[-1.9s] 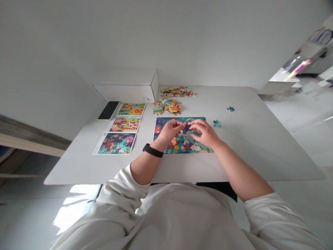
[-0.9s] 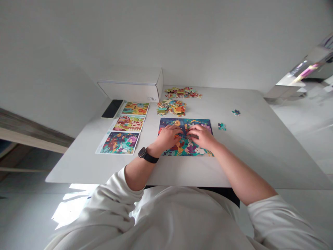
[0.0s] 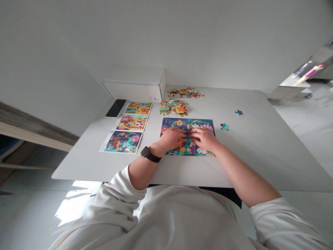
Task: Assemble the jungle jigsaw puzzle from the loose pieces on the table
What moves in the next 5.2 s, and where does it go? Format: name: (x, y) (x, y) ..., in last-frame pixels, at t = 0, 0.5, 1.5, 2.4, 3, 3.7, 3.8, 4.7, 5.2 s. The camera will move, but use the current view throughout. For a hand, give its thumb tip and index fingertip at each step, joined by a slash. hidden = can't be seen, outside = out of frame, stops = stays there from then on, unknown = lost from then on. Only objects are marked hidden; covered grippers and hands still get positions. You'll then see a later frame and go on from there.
teal puzzle piece: (224, 127) (224, 127) (224, 127) (207, 125) (194, 131) (196, 128) (197, 127) (195, 129) (193, 130)
left hand: (184, 140)/(188, 139) (185, 141)/(187, 138) (189, 139)/(192, 135) (188, 134)/(189, 129) (193, 134)/(189, 136) (190, 128)/(187, 130) (189, 127)/(186, 129) (188, 128)/(183, 130) (190, 130)/(185, 132)
right hand: (192, 139)/(187, 139) (191, 141)/(187, 139) (227, 128)/(227, 125) (208, 126)/(212, 124) (194, 133)/(196, 132) (197, 129)/(199, 130) (198, 128)/(200, 130) (199, 129)/(199, 127) (196, 134)/(194, 132)

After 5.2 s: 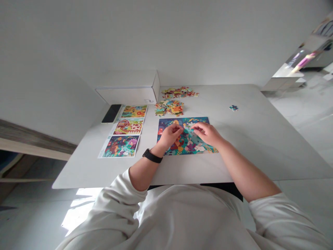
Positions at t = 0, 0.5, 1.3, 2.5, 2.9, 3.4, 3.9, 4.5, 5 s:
teal puzzle piece: (188, 128) (194, 126) (192, 131) (193, 133) hidden hidden hidden hidden hidden
blue and teal puzzle piece: (234, 108) (234, 108) (234, 108) (234, 108) (234, 108) (233, 108) (230, 105) (189, 121) (190, 121)
left hand: (186, 129)/(181, 131) (192, 127)/(192, 128) (185, 131)/(188, 129) (183, 136)/(192, 137) (182, 131)/(189, 133) (182, 129)/(188, 130) (183, 128)/(188, 126) (186, 122)/(182, 125) (185, 121)/(181, 125)
right hand: (193, 132)/(191, 130) (193, 132)/(193, 130) (196, 133)/(194, 130) (195, 134)/(192, 130) (217, 113)/(216, 110) (235, 110)/(236, 110) (229, 107)/(233, 107) (191, 123)/(195, 121) (195, 119)/(197, 119)

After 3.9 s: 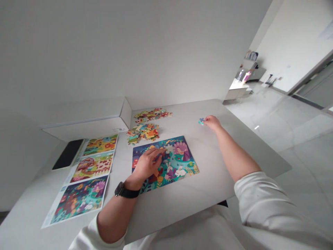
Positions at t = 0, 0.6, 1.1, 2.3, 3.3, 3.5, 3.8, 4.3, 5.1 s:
blue and teal puzzle piece: (202, 122) (164, 149) (165, 148) (172, 145) (170, 146) (170, 146) (170, 147) hidden hidden
left hand: (160, 156)/(165, 151) (161, 150)/(159, 152) (161, 149)/(158, 152) (167, 151)/(169, 147) (167, 153)/(170, 150) (168, 154)/(171, 153) stops
right hand: (201, 123)/(205, 122) (166, 149)/(171, 145) (170, 144)/(173, 142) (176, 141)/(175, 136) (175, 148)/(172, 147) (175, 150)/(171, 150) (175, 150)/(171, 151) (173, 155)/(173, 155) (172, 155)/(173, 153)

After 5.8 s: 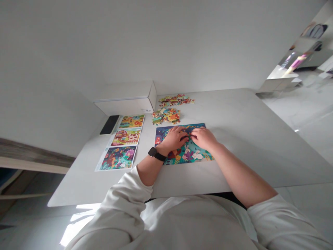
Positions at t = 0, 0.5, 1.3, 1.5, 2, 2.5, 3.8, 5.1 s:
dark jungle jigsaw puzzle: (184, 144) (184, 144) (182, 144) (183, 144) (209, 135) (221, 116) (224, 102) (223, 103)
pile of yellow and green puzzle pieces: (166, 116) (166, 116) (166, 116) (166, 116) (166, 116) (166, 116) (166, 116) (176, 120)
left hand: (188, 139)/(189, 136) (186, 139)/(188, 136) (163, 159)/(164, 144) (165, 159)/(167, 145) (196, 149)/(194, 136) (210, 125)/(208, 121) (194, 116)/(193, 108) (169, 115)/(167, 113)
right hand: (191, 137)/(190, 137) (191, 138)/(190, 138) (188, 153)/(185, 143) (193, 157)/(188, 145) (224, 146)/(221, 138) (232, 127)/(232, 121) (211, 113)/(208, 109) (184, 128)/(181, 117)

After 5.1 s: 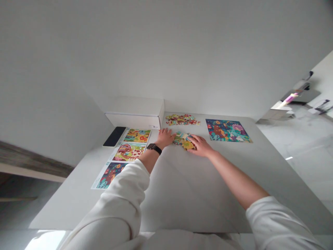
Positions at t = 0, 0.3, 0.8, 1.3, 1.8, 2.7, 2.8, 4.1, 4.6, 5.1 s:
orange and yellow puzzle piece: hidden hidden hidden hidden hidden (205, 141) (205, 141) (190, 161) (193, 162) (201, 171)
left hand: (175, 135)/(173, 131) (181, 142)/(179, 135) (184, 149)/(181, 138) (189, 149)/(183, 136) (175, 145)/(172, 136) (174, 156)/(176, 153) (175, 156)/(177, 153) (189, 161)/(183, 158) (190, 160)/(186, 158) (194, 170)/(192, 160)
right hand: (189, 150)/(187, 138) (195, 150)/(192, 142) (200, 146)/(195, 141) (196, 148)/(194, 141) (200, 147)/(197, 141) (205, 150)/(202, 145) (204, 149)/(201, 145) (196, 160)/(196, 149) (196, 160)/(196, 153) (201, 170)/(199, 162)

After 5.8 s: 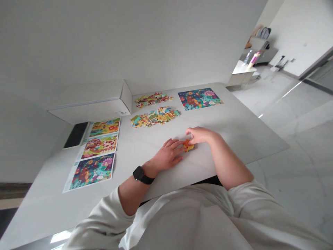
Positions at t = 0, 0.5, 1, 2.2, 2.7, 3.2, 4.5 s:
left hand: (182, 158)/(189, 150) (184, 161)/(189, 152) (166, 141)/(170, 138) stops
right hand: (189, 145)/(185, 136) (189, 143)/(186, 138) (181, 135)/(180, 132) (168, 120)/(167, 111) (170, 118)/(169, 116) (166, 119)/(162, 117) (174, 121)/(169, 120)

